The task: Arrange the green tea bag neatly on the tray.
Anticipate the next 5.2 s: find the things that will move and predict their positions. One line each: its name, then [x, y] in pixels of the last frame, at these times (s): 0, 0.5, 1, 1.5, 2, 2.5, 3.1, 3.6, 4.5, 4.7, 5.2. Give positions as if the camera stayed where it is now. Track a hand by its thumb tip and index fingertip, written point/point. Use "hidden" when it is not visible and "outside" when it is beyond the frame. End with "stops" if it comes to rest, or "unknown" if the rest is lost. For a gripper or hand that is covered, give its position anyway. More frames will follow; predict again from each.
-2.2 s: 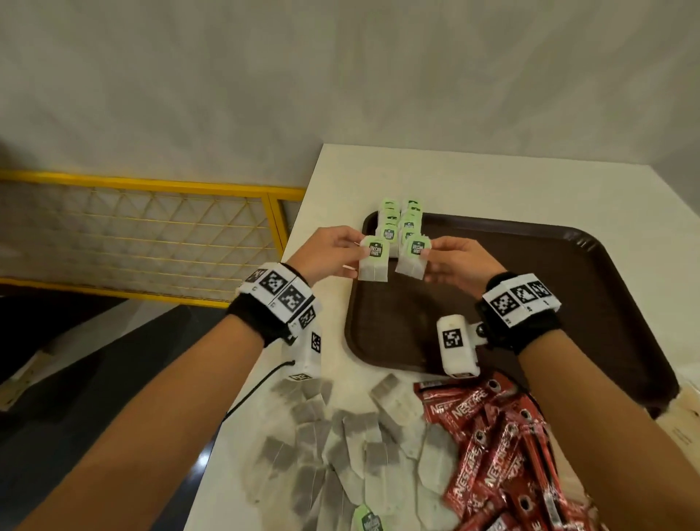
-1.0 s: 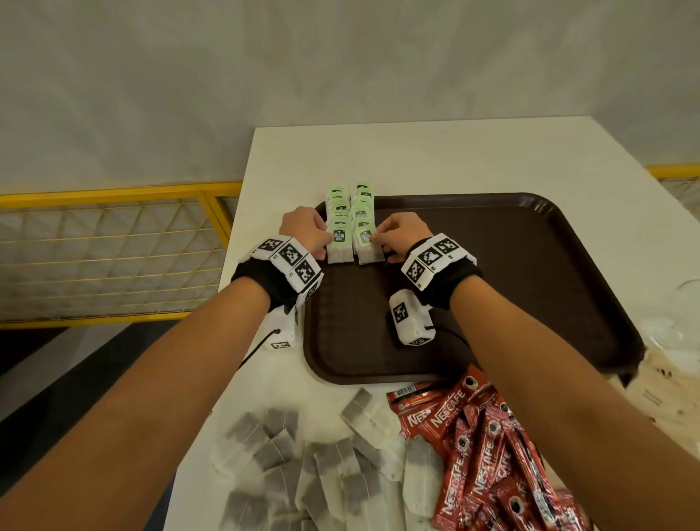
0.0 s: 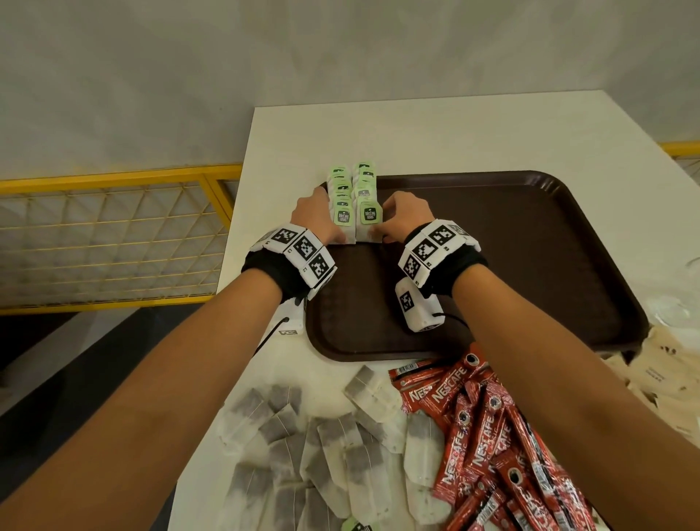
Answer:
green-tagged tea bag: hidden hidden hidden hidden hidden [340, 443] [332, 369] [327, 288] [340, 232] stops
green-tagged tea bag: hidden hidden hidden hidden hidden [370, 440] [377, 359] [377, 284] [367, 234] stops
left hand: [349, 234]/[326, 201] [350, 229]/[331, 219] [347, 224]/[337, 206] [340, 220]/[322, 179] [323, 506]/[332, 457] [345, 486]/[348, 431] [322, 372]/[321, 371] [319, 279]/[322, 271] [335, 228]/[334, 214] [340, 228]/[333, 214] [346, 255]/[332, 216]
right hand: [371, 232]/[381, 214] [380, 216]/[384, 206] [380, 220]/[374, 210] [391, 205]/[381, 174] outside/[331, 470] [370, 455]/[361, 441] [388, 360]/[389, 358] [386, 279]/[374, 265] [370, 227]/[368, 218] [367, 227]/[370, 213] [358, 249]/[381, 221]

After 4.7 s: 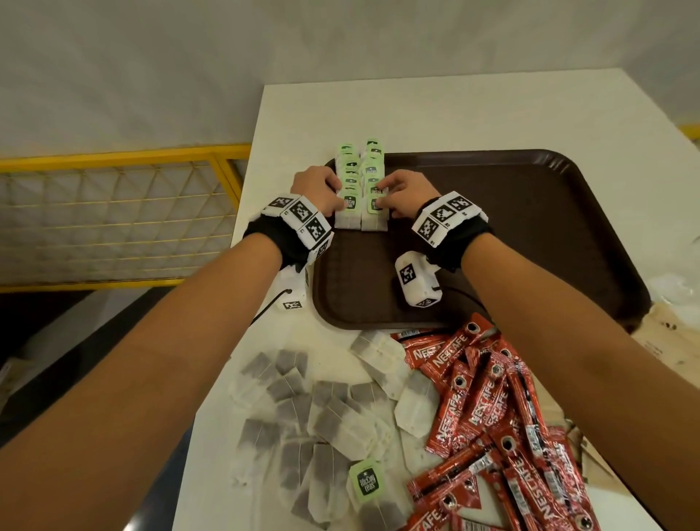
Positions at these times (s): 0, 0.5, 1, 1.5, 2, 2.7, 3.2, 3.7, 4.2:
green-tagged tea bag: [329, 482] [329, 482] [329, 482] [329, 482] [329, 482] [329, 482] [315, 456] [341, 436] [333, 340]
green-tagged tea bag: hidden hidden hidden hidden hidden [354, 410] [361, 342] [370, 300] [374, 265]
left hand: [347, 203]/[341, 190] [353, 230]/[339, 192] [355, 231]/[339, 192] [353, 225]/[341, 193] [337, 328]/[331, 314] outside/[340, 468] [343, 488]/[335, 479] [349, 454]/[353, 431] [317, 314]/[326, 326]
right hand: [374, 203]/[377, 189] [364, 225]/[387, 197] [372, 231]/[386, 195] [375, 220]/[380, 196] [351, 347]/[346, 325] [360, 437]/[336, 403] [353, 344]/[353, 346] [373, 289]/[372, 288] [380, 273]/[383, 269]

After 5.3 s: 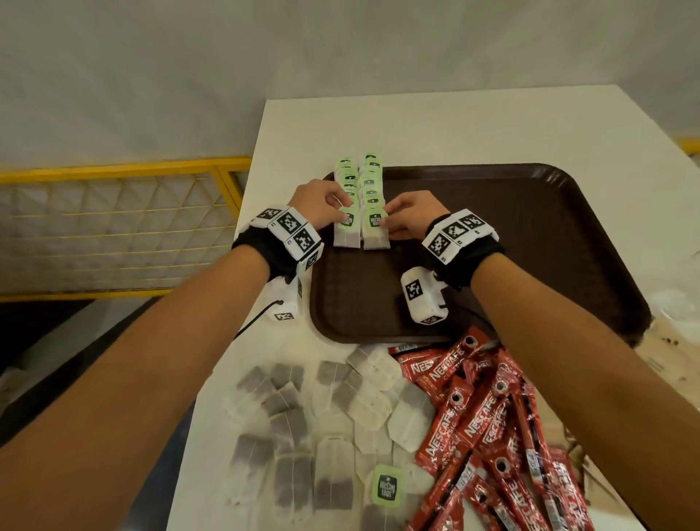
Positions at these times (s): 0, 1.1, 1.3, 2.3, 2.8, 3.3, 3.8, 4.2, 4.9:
green-tagged tea bag: [363, 401] [363, 401] [363, 401] [363, 401] [372, 393] [333, 326] [338, 282] [345, 238] [347, 242]
green-tagged tea bag: [375, 366] [375, 366] [375, 366] [380, 357] [387, 362] [384, 311] [386, 288] [378, 241] [374, 241]
left hand: [348, 217]/[348, 204] [349, 249]/[346, 221] [348, 249]/[346, 222] [379, 434]/[361, 392] [382, 416]/[374, 390] [320, 318]/[326, 319] [329, 272]/[337, 267] [335, 231]/[341, 217] [345, 229]/[340, 217]
right hand: [378, 228]/[382, 217] [371, 244]/[379, 225] [371, 233]/[382, 219] [383, 376]/[363, 351] [385, 390]/[378, 366] [396, 316]/[386, 310] [385, 283]/[386, 279] [384, 239]/[377, 232] [375, 233]/[387, 219]

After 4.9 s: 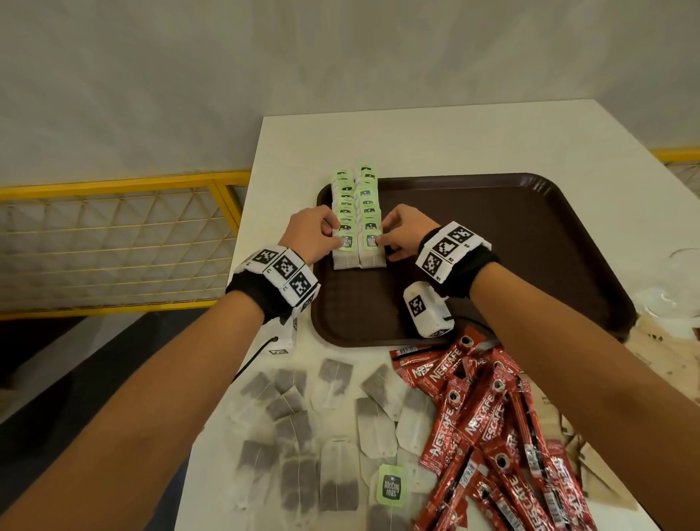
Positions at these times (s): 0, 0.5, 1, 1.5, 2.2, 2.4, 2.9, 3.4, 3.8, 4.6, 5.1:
green-tagged tea bag: [375, 428] [375, 428] [375, 428] [375, 428] [375, 428] [375, 428] [375, 428] [376, 413] [361, 380] [340, 316] [341, 265]
green-tagged tea bag: [416, 420] [416, 420] [416, 420] [416, 420] [416, 420] [416, 420] [412, 418] [408, 416] [409, 399] [397, 313] [377, 265]
red Nescafe sachet: hidden hidden hidden hidden hidden hidden hidden hidden [459, 454] [409, 408] [409, 408]
left hand: [344, 237]/[339, 226] [346, 269]/[338, 247] [348, 262]/[341, 241] [348, 266]/[340, 245] [355, 250]/[340, 233] [370, 312]/[365, 289] [388, 449]/[386, 410] [382, 428]/[380, 406] [354, 357]/[359, 368] [334, 299]/[345, 297] [336, 252]/[345, 242]
right hand: [373, 241]/[384, 227] [372, 267]/[377, 252] [375, 258]/[383, 236] [352, 264]/[376, 229] [363, 239]/[389, 229] [364, 294]/[381, 277] [425, 486]/[428, 441] [402, 441]/[406, 392] [403, 392]/[412, 387] [404, 292]/[407, 295] [379, 255]/[376, 248]

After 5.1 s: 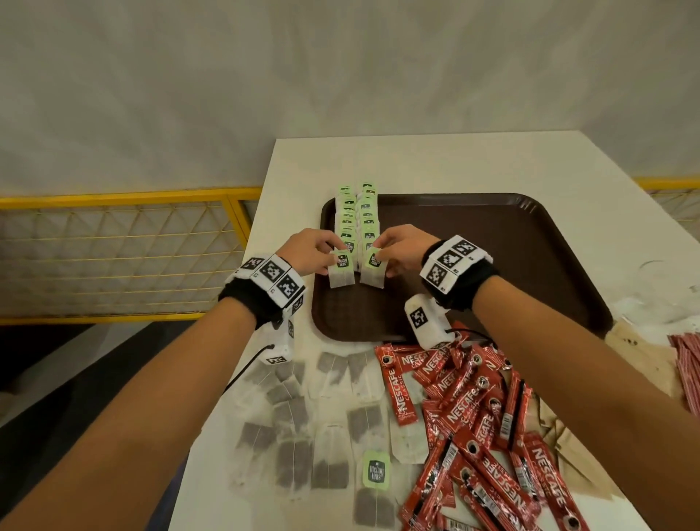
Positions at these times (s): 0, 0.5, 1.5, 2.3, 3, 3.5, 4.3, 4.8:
green-tagged tea bag: [330, 458] [330, 458] [330, 458] [330, 458] [332, 454] [337, 430] [316, 337] [338, 276]
green-tagged tea bag: [375, 488] [375, 488] [375, 488] [375, 488] [381, 493] [372, 434] [386, 330] [373, 278]
left hand: [336, 256]/[346, 247] [349, 249]/[348, 240] [349, 283]/[342, 252] [339, 361]/[338, 338] [342, 467]/[332, 410] [329, 417]/[344, 405] [320, 346]/[314, 335] [333, 269]/[346, 257]
right hand: [376, 260]/[373, 253] [371, 251]/[371, 245] [374, 280]/[380, 266] [350, 401]/[345, 380] [363, 482]/[354, 429] [367, 427]/[378, 418] [391, 320]/[391, 314] [376, 269]/[365, 263]

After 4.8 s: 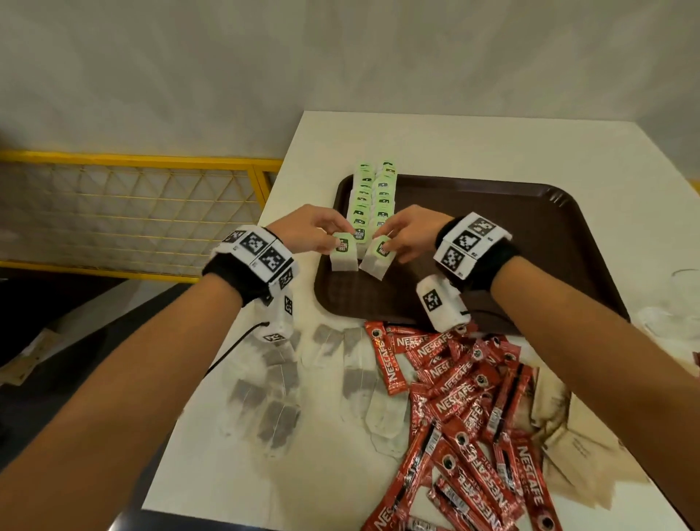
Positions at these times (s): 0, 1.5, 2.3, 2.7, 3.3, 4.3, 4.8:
green-tagged tea bag: [277, 427] [277, 427] [277, 427] [282, 426] [310, 395] [347, 265] [350, 258]
green-tagged tea bag: [386, 413] [386, 413] [386, 413] [374, 412] [372, 409] [379, 271] [375, 264]
red Nescafe sachet: [386, 357] [386, 357] [386, 357] [386, 357] [372, 341] [376, 345] [376, 345]
left hand: [338, 244]/[353, 234] [353, 270]/[347, 241] [316, 309]/[308, 291] [279, 466]/[292, 414] [314, 406]/[313, 400] [345, 253]/[353, 242] [352, 248]/[351, 237]
right hand: [383, 248]/[373, 241] [380, 261]/[385, 242] [336, 338]/[336, 318] [375, 440]/[350, 388] [372, 435]/[347, 400] [385, 266]/[374, 254] [376, 260]/[376, 250]

